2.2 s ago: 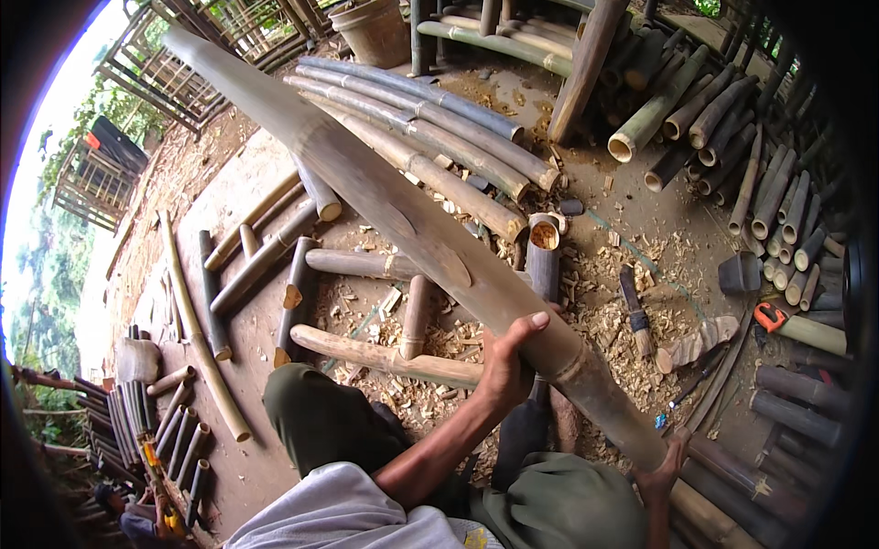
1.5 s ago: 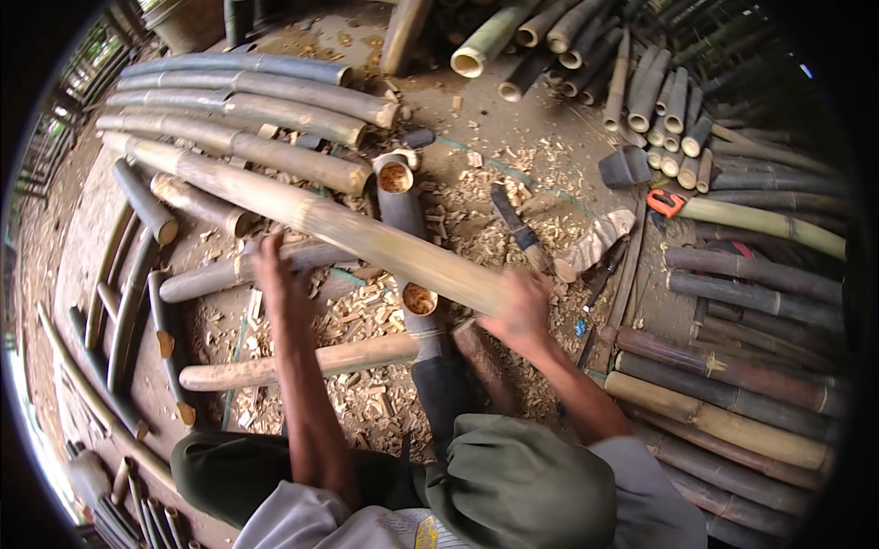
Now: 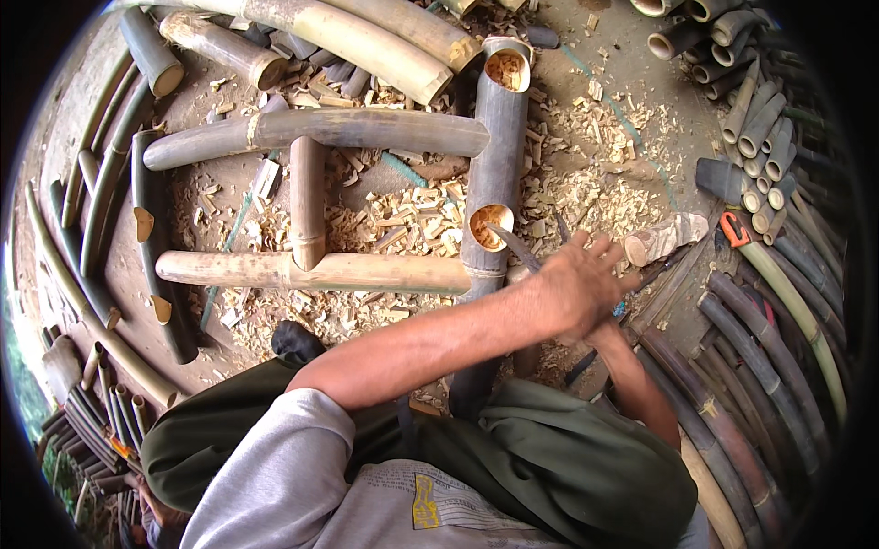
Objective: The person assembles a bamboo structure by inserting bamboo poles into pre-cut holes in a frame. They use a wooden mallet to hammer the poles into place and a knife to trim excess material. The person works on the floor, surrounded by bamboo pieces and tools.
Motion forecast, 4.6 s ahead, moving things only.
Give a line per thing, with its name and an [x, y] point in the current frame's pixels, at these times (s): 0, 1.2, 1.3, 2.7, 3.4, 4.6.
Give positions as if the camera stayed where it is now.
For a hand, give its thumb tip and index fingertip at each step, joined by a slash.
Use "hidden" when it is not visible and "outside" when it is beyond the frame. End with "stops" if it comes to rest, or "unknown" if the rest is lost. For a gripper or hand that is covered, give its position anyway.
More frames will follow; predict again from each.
broad curved knife with wrapped wooden handle: [522, 254] [514, 258] [515, 261] [489, 295] [486, 319] [474, 266]
left hand: [563, 331]/[624, 279] [577, 289]/[591, 192] [572, 298]/[595, 203] [449, 354]/[424, 332] [466, 377]/[437, 348] [411, 281]/[405, 281]
right hand: [556, 272]/[553, 266] [562, 281]/[550, 252] [558, 291]/[548, 260] [494, 267]/[472, 280] [482, 280]/[475, 297] [477, 261]/[449, 264]

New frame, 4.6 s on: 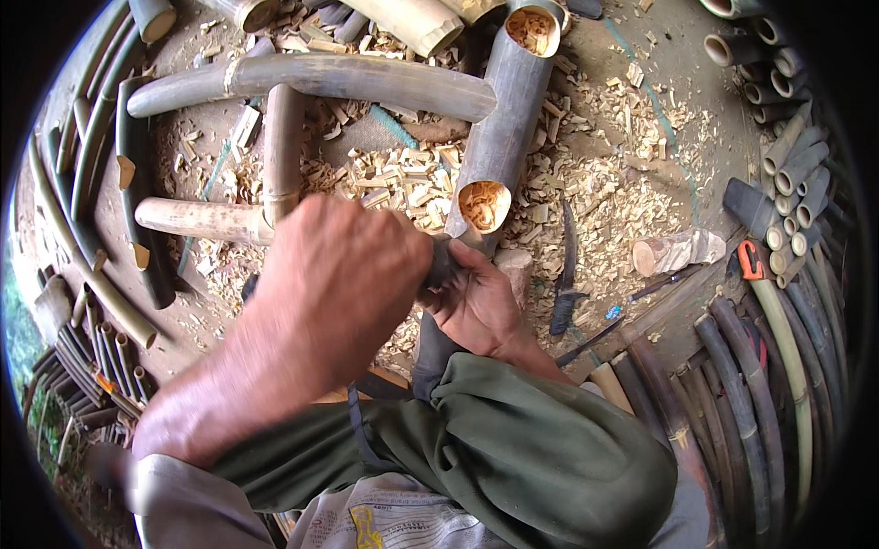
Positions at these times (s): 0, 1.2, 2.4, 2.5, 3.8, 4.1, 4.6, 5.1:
broad curved knife with wrapped wooden handle: [442, 264] [460, 215] [625, 166] [613, 151] [536, 316] [626, 193] [627, 210] [627, 210]
slim chisel: [666, 283] [666, 283] [666, 283] [666, 283] [666, 283] [666, 283] [666, 277] [542, 279]
left hand: [374, 262]/[367, 260] [404, 206]/[400, 206] [562, 206]/[567, 116] [558, 206]/[541, 108] [443, 142]/[431, 114] [475, 187]/[425, 176] [496, 218]/[480, 235] [572, 249]/[570, 243]
right hand: [461, 243]/[429, 241] [479, 193]/[450, 186] [522, 172]/[528, 169] [513, 170]/[518, 173] [523, 270]/[520, 274] [598, 206]/[626, 185] [644, 281]/[643, 287] [524, 345]/[523, 344]

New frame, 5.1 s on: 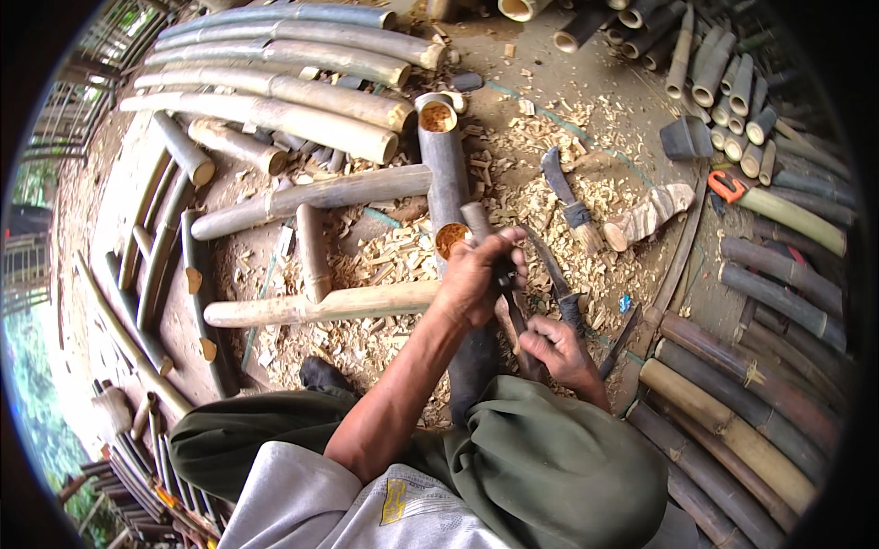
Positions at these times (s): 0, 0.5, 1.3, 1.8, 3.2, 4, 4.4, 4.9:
slim chisel: [494, 261] [370, 229] [382, 245] [390, 256] [393, 263] [465, 209] [501, 184] [522, 207]
wooden club mallet: [525, 343] [548, 309] [322, 250] [345, 202] [329, 224] [366, 225] [630, 282] [595, 228]
left hand: [503, 230]/[510, 234] [363, 201]/[371, 202] [417, 219]/[418, 201] [420, 227]/[430, 226] [416, 237]/[431, 240] [507, 235]/[498, 207] [536, 191]/[527, 196] [541, 226]/[531, 228]
right hand: [526, 335]/[530, 340] [536, 347]/[557, 312] [374, 236]/[306, 240] [463, 242]/[362, 162] [448, 243]/[339, 174] [484, 252]/[392, 183] [598, 313]/[649, 267] [579, 278]/[627, 226]

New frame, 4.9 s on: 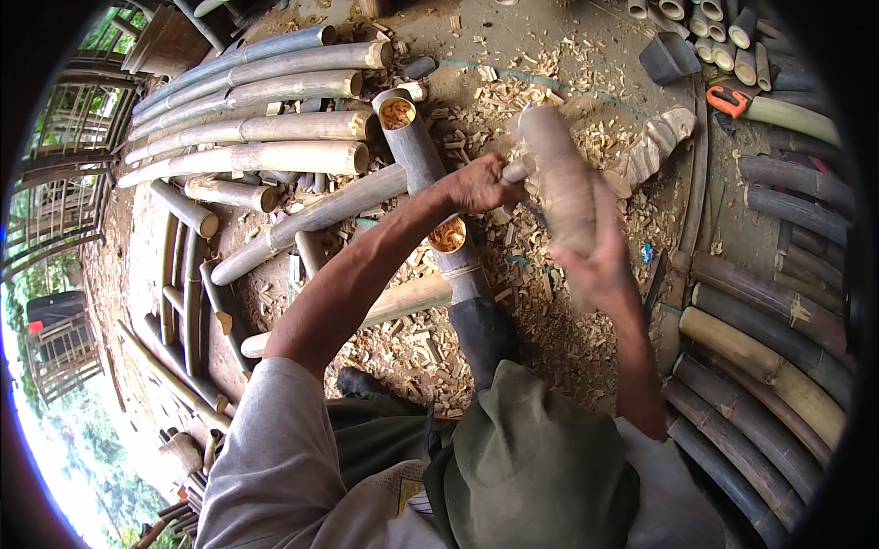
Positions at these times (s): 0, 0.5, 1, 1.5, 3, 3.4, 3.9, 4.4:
long pale bamboo pole: [244, 158] [244, 158] [244, 158] [244, 158] [255, 213] [252, 211] [284, 41] outside
slim chisel: [501, 178] [425, 199] [560, 322] hidden hidden hidden hidden hidden
wooden club mallet: [566, 185] [455, 179] [553, 321] [505, 300] stops
left hand: [530, 193]/[522, 198] [445, 189]/[454, 177] [558, 315]/[595, 268] [360, 266]/[342, 259] [345, 237]/[362, 228] [412, 248]/[428, 230] unknown
right hand: [576, 242]/[618, 172] [504, 246]/[517, 145] [577, 291]/[573, 268] [630, 250]/[637, 217] [611, 328]/[605, 274] [618, 383]/[626, 346] [528, 285]/[520, 229] [467, 231]/[453, 191]

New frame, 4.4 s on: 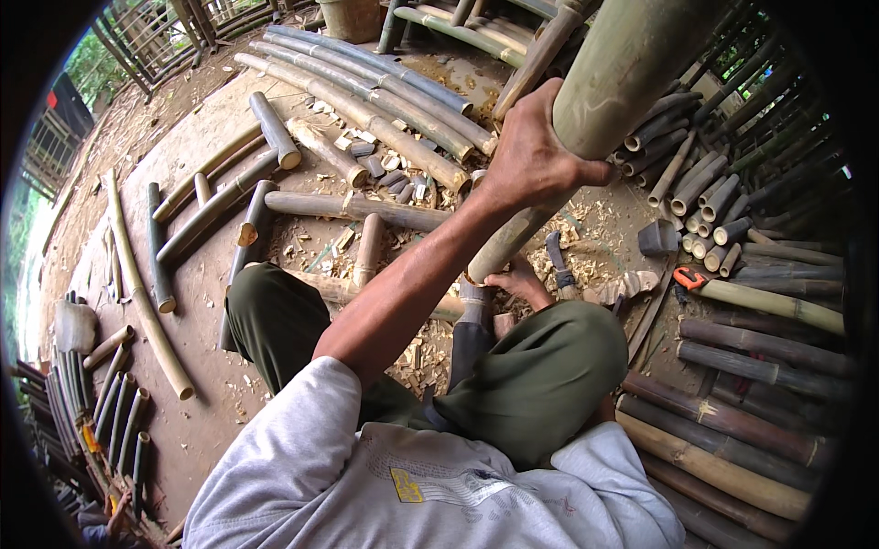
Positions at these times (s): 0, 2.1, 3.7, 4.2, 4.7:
long pale bamboo pole: [584, 126] [596, 161] [577, 193] stops
slim chisel: hidden hidden [474, 337] [428, 303] [426, 306]
left hand: [608, 172]/[587, 106] [596, 232]/[577, 163] [460, 302]/[467, 306] [452, 275]/[449, 278] [450, 292]/[447, 292]

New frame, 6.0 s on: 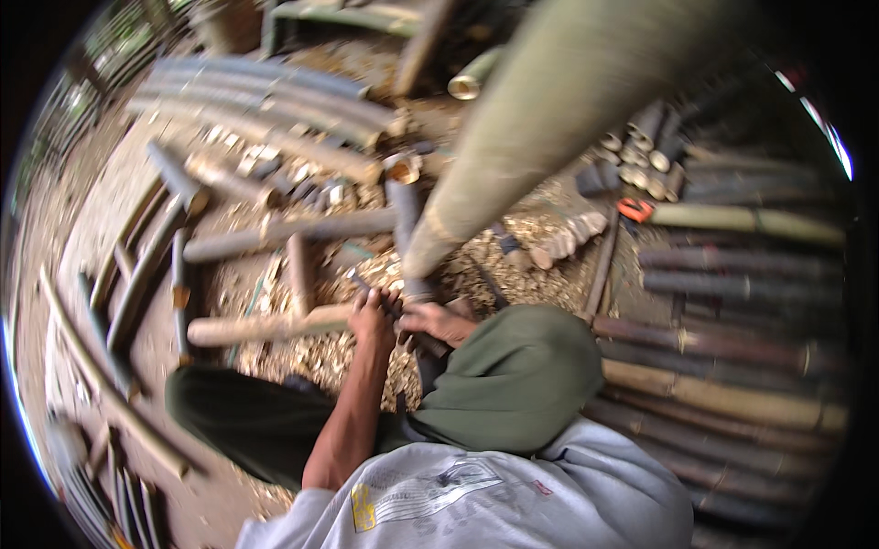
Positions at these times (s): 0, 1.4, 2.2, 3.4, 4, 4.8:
long pale bamboo pole: [536, 124] [580, 174] [528, 199] [313, 129] [294, 156] [279, 88]
left hand: [372, 286]/[376, 286] [463, 271]/[456, 198] [492, 271]/[497, 225] [452, 225]/[450, 215] [404, 216]/[414, 222] [387, 222]/[392, 221]
right hand: [403, 319]/[396, 326] [495, 259]/[543, 162] [526, 185]/[595, 140] [542, 320]/[575, 305] [498, 331]/[520, 302] [426, 160]/[444, 129]

